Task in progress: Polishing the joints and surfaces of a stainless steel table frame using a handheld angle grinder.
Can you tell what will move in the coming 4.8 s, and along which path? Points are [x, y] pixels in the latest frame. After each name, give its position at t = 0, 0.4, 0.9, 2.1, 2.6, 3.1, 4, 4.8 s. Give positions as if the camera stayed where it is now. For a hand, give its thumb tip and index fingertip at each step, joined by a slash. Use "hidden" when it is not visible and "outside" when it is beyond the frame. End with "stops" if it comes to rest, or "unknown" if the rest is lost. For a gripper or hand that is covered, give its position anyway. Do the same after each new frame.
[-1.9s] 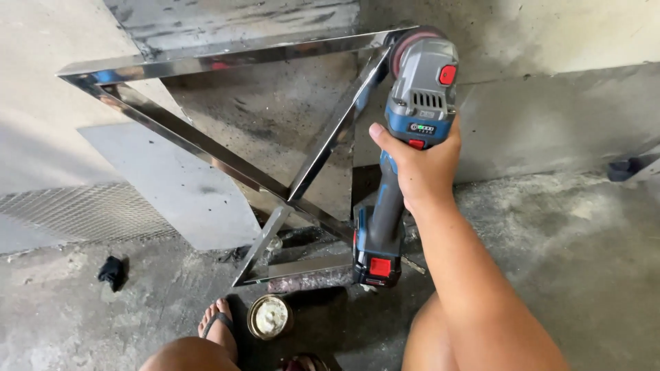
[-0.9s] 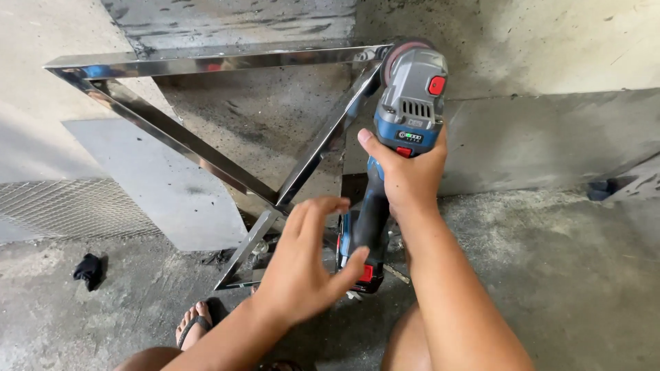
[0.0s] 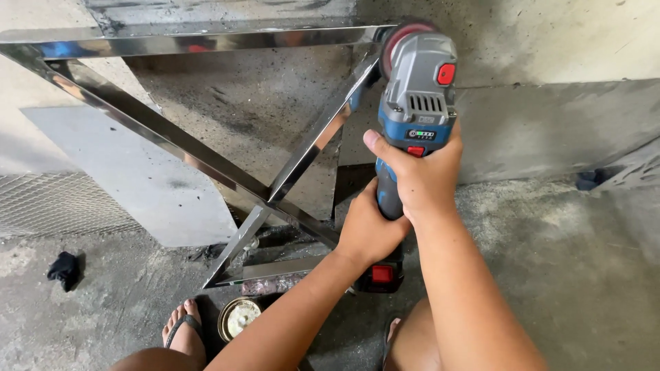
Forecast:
blue and gray cordless angle grinder: [410, 155] [413, 155] [410, 155] [412, 162] [404, 172] [393, 165] [380, 166] [367, 166]
left hand: [422, 212]/[397, 190] [424, 211]/[396, 188] [420, 209]/[385, 182] [426, 210]/[387, 190] [425, 215]/[400, 206] [418, 208]/[392, 198] [394, 217]/[368, 199] [391, 213]/[366, 196]
right hand: [368, 133]/[415, 109] [369, 130]/[418, 107] [368, 128]/[413, 107] [367, 138]/[412, 119] [360, 157]/[404, 126] [347, 151]/[392, 115] [337, 142]/[388, 114] [316, 150]/[363, 114]

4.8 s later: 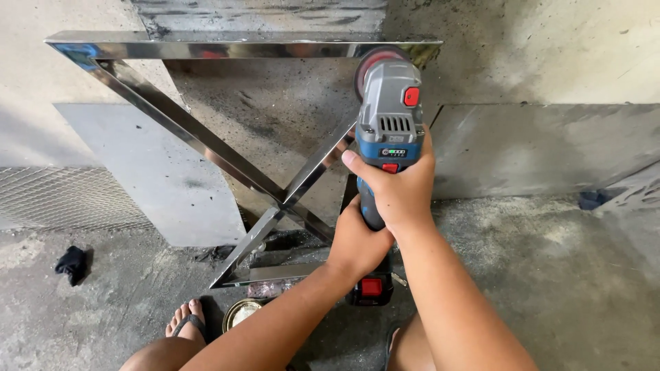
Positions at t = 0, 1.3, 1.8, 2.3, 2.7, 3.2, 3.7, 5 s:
blue and gray cordless angle grinder: [388, 171] [384, 152] [372, 156] [369, 148] [376, 155] [371, 155] [366, 161] [358, 173]
left hand: [409, 216]/[383, 201] [406, 198]/[379, 185] [395, 207]/[365, 193] [388, 205]/[365, 187] [386, 214]/[358, 186] [382, 214]/[360, 196] [381, 217]/[348, 192] [371, 222]/[349, 208]
right hand: [343, 153]/[388, 122] [341, 136]/[388, 102] [328, 144]/[372, 111] [322, 130]/[372, 98] [334, 133]/[382, 109] [326, 136]/[371, 111] [323, 142]/[366, 117] [320, 154]/[366, 124]

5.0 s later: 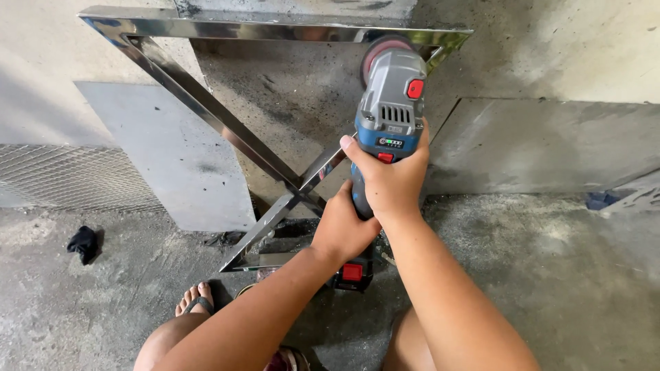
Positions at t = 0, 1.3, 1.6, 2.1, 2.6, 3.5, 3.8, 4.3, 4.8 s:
blue and gray cordless angle grinder: [382, 161] [379, 159] [400, 159] [408, 157] [429, 151] [420, 136] [418, 136] [421, 137] [446, 135]
left hand: [392, 210]/[368, 196] [394, 208]/[368, 195] [404, 212]/[370, 183] [407, 210]/[375, 180] [410, 209]/[382, 176] [421, 194]/[384, 163] [414, 198]/[383, 166] [405, 211]/[383, 174] [415, 206]/[395, 167]
right hand: [346, 140]/[393, 112] [342, 141]/[386, 110] [363, 133]/[411, 113] [374, 128]/[422, 111] [396, 118]/[432, 115] [387, 105]/[437, 91] [382, 104]/[427, 93] [379, 109]/[417, 100] [417, 101]/[455, 98]

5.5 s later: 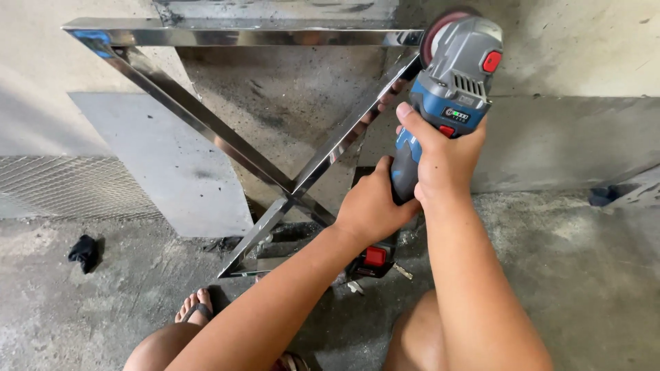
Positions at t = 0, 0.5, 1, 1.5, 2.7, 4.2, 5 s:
blue and gray cordless angle grinder: [437, 134] [448, 137] [436, 149] [440, 149] [444, 157] [440, 165] [436, 169]
left hand: [426, 198]/[393, 164] [443, 194]/[410, 171] [450, 194]/[404, 173] [445, 197]/[403, 175] [456, 205]/[412, 183] [462, 211]/[428, 196] [456, 214]/[416, 196]
right hand: [402, 100]/[446, 91] [410, 105]/[452, 97] [397, 127]/[445, 102] [403, 120]/[445, 108] [402, 136]/[446, 115] [398, 149]/[443, 118] [395, 154]/[439, 123]

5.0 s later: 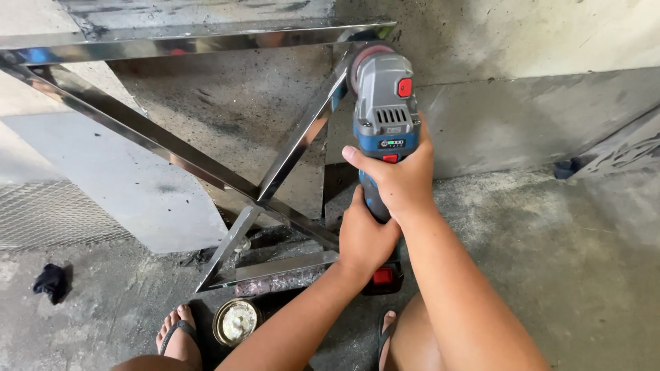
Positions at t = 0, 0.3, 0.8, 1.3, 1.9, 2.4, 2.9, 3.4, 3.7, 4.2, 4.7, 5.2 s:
blue and gray cordless angle grinder: [388, 162] [391, 159] [389, 162] [394, 158] [387, 166] [389, 161] [395, 165] [385, 167] [394, 168] [402, 158] [397, 151] [400, 134]
left hand: [411, 204]/[375, 190] [409, 204]/[375, 188] [410, 205]/[377, 192] [414, 203]/[371, 186] [411, 206]/[373, 192] [410, 203]/[375, 189] [416, 207]/[379, 192] [417, 204]/[385, 192] [421, 209]/[377, 194] [411, 208]/[380, 193] [409, 196]/[374, 179] [401, 189]/[367, 166]
right hand: [344, 150]/[383, 115] [350, 147]/[391, 116] [345, 153]/[385, 116] [353, 145]/[393, 115] [344, 154]/[384, 120] [345, 151]/[384, 120] [352, 154]/[393, 122] [340, 161]/[377, 120] [352, 159]/[387, 128] [363, 139]/[403, 121] [359, 130]/[404, 107] [358, 110]/[400, 92]

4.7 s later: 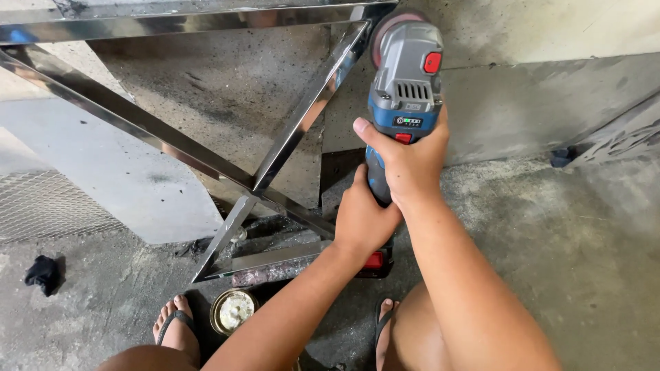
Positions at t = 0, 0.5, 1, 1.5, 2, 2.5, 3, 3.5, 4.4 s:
blue and gray cordless angle grinder: [399, 141] [402, 123] [395, 120] [389, 124] [382, 131] [377, 140] [377, 143] [377, 147] [370, 136]
left hand: [411, 188]/[374, 170] [403, 180]/[367, 156] [401, 175]/[361, 152] [398, 178]/[357, 156] [397, 176]/[357, 162] [398, 182]/[365, 171] [397, 185]/[360, 173] [394, 189]/[363, 180] [389, 181]/[346, 169]
right hand: [360, 120]/[407, 95] [359, 98]/[403, 79] [353, 95]/[401, 69] [348, 99]/[396, 72] [332, 113]/[379, 81] [329, 128]/[370, 91] [327, 130]/[368, 91] [333, 133]/[375, 98] [316, 125]/[360, 88]

